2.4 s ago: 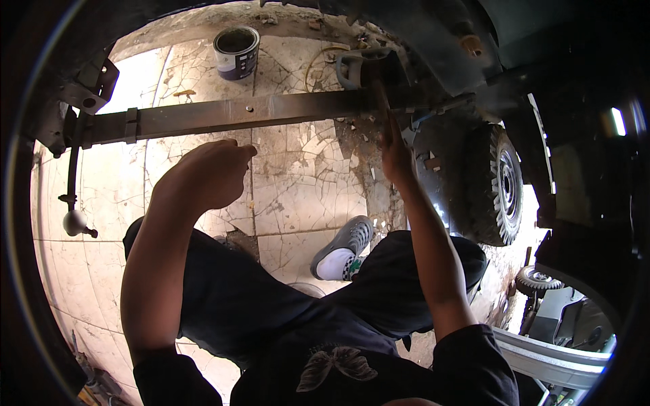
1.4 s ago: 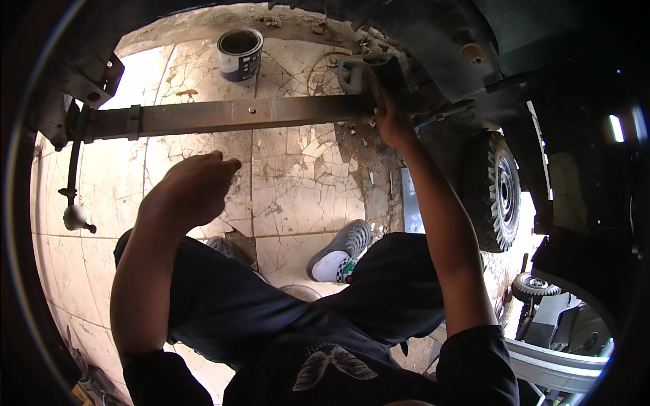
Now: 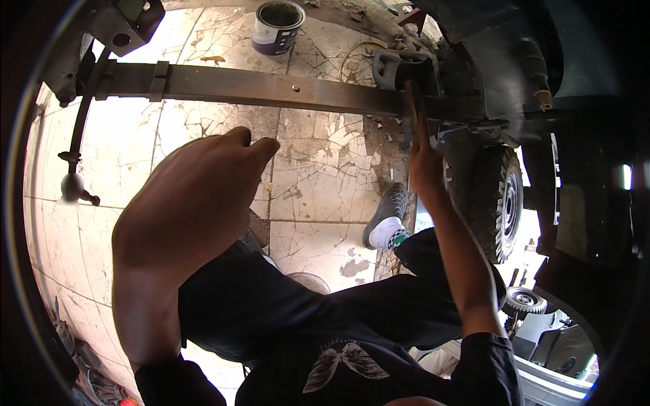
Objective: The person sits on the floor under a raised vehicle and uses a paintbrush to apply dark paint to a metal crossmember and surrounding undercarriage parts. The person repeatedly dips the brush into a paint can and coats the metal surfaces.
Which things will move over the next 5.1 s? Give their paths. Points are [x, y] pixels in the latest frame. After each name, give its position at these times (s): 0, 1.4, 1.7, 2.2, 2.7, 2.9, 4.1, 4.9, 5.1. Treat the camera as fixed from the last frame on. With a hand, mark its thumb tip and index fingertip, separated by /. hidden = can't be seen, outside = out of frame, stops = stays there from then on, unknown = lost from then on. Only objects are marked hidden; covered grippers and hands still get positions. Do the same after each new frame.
wooden-handled wire brush: [415, 114] [407, 148] [404, 122] [318, 149] [335, 126] [296, 117] [261, 122] [261, 123] [311, 125]
left hand: [234, 181]/[262, 145] [224, 177]/[243, 141] [225, 177]/[243, 142] [195, 186]/[212, 145] [162, 207]/[172, 164] [167, 209]/[180, 164] [170, 134]/[168, 116] [242, 104]/[239, 121] [296, 105]/[291, 118]
right hand: [410, 140]/[422, 110] [385, 167]/[408, 154] [388, 151]/[419, 137] [313, 143]/[299, 143] [322, 112]/[307, 113] [288, 102]/[271, 106] [266, 155]/[277, 140] [273, 136]/[278, 125] [323, 139]/[328, 128]

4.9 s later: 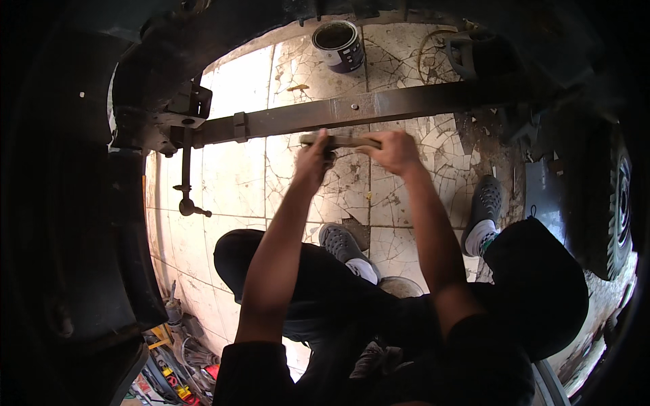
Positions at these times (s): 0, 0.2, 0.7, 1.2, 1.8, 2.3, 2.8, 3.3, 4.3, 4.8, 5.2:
wooden-handled wire brush: [345, 142] [390, 138] [384, 135] [365, 130] [423, 134] [343, 134] [430, 133] [346, 131] [353, 145] [409, 135] [354, 136]
left hand: [323, 130]/[327, 142] [371, 122]/[373, 133] [363, 122]/[369, 131] [342, 119]/[353, 125] [402, 117]/[409, 127] [321, 123]/[333, 125] [409, 117]/[413, 126] [313, 125]/[326, 125] [330, 133]/[338, 140] [384, 120]/[390, 132] [327, 127]/[338, 130]
right hand: [357, 152]/[363, 141] [402, 149]/[408, 138] [397, 146]/[403, 133] [379, 139]/[386, 124] [432, 145]/[441, 134] [355, 143]/[367, 128] [459, 129]/[467, 123] [404, 108]/[390, 113] [416, 136]/[406, 134] [466, 131]/[460, 124] [418, 124]/[405, 120]

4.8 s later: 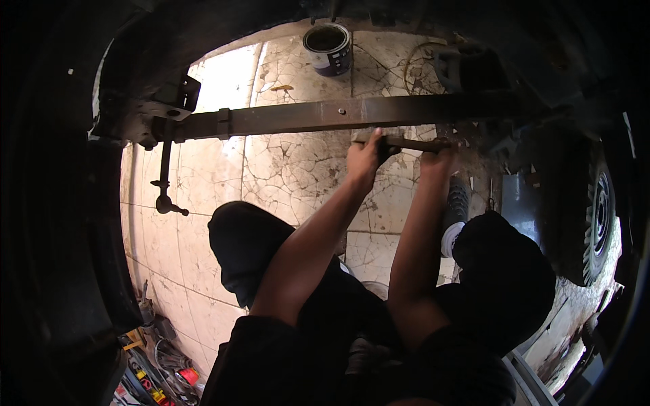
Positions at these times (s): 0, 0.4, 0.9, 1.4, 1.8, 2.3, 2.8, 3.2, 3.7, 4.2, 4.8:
wooden-handled wire brush: [398, 142] [344, 138] [407, 142] [338, 140] [391, 136] [377, 139] [367, 133] [435, 140] [324, 137] [426, 139] [299, 141]
left hand: [376, 125]/[380, 137] [318, 126]/[328, 130] [378, 124]/[390, 134] [320, 128]/[330, 137] [375, 121]/[384, 131] [359, 123]/[366, 134] [347, 120]/[356, 129] [420, 126]/[424, 133] [300, 124]/[309, 133] [411, 121]/[415, 129] [269, 130]/[282, 134]
right hand: [454, 142]/[448, 135] [407, 131]/[395, 127] [467, 135]/[460, 124] [409, 132]/[393, 125] [460, 126]/[455, 119] [448, 133]/[436, 126] [439, 127]/[427, 120] [486, 127]/[483, 114] [393, 126]/[376, 122] [483, 130]/[480, 119] [369, 131]/[355, 129]

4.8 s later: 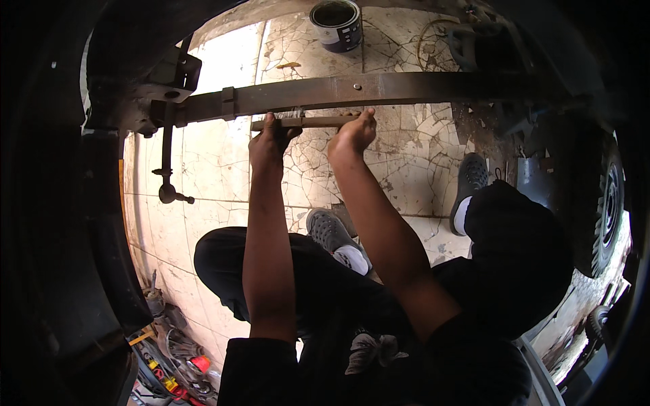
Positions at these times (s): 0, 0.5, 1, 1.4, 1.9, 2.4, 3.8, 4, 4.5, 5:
wooden-handled wire brush: [305, 122] [431, 126] [403, 146] [371, 129] [296, 143] [286, 100] [293, 101] stops
small piece of sandpaper: hidden hidden hidden hidden hidden hidden [454, 80] [434, 74] [467, 121] [500, 187]
left hand: [272, 112]/[286, 115] [413, 107]/[413, 116] [383, 132]/[380, 137] [342, 116]/[353, 113] [269, 120]/[286, 117] [274, 114]/[284, 109] [448, 104]/[445, 87] [422, 95]/[424, 82] [433, 102]/[438, 92] [471, 187]/[468, 166]
right hand: [379, 109]/[363, 108] [487, 126]/[478, 116] [464, 152]/[456, 148] [469, 125]/[458, 120] [338, 155]/[344, 155] [304, 127]/[319, 108] [473, 101]/[479, 97] [445, 86]/[448, 84] [460, 94]/[468, 93] [532, 201]/[541, 195]

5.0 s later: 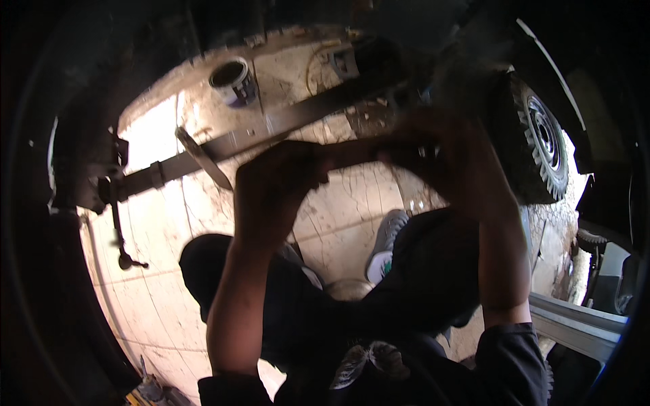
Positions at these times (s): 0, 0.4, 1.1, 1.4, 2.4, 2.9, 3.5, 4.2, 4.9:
small piece of sandpaper: [351, 152] [369, 115] [361, 98] [351, 97] [366, 125] hidden hidden hidden hidden
left hand: [325, 164]/[321, 150] [359, 118]/[351, 100] [349, 108]/[353, 100] [344, 104]/[352, 97] [347, 124]/[354, 120] [360, 114]/[356, 105] [378, 95]/[377, 75] [379, 115]/[371, 76] [367, 104]/[370, 73]
right hand: [385, 147]/[398, 140] [391, 111]/[379, 95] [371, 92]/[368, 83] [361, 109]/[358, 98] [375, 147]/[364, 124] [462, 98]/[460, 72] [430, 85]/[429, 62] [430, 94]/[429, 71] [418, 96]/[415, 74]

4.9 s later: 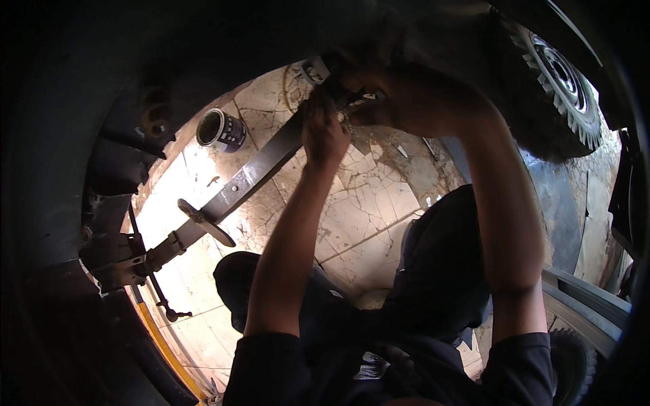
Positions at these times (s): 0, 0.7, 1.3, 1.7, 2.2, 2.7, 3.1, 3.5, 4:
right hand: [357, 117]/[354, 84] [362, 121]/[360, 81] [382, 130]/[375, 85] [394, 135]/[386, 88] [405, 145]/[397, 97] [410, 147]/[401, 104] [396, 162]/[388, 116] [376, 174]/[360, 124] [382, 160]/[370, 110]

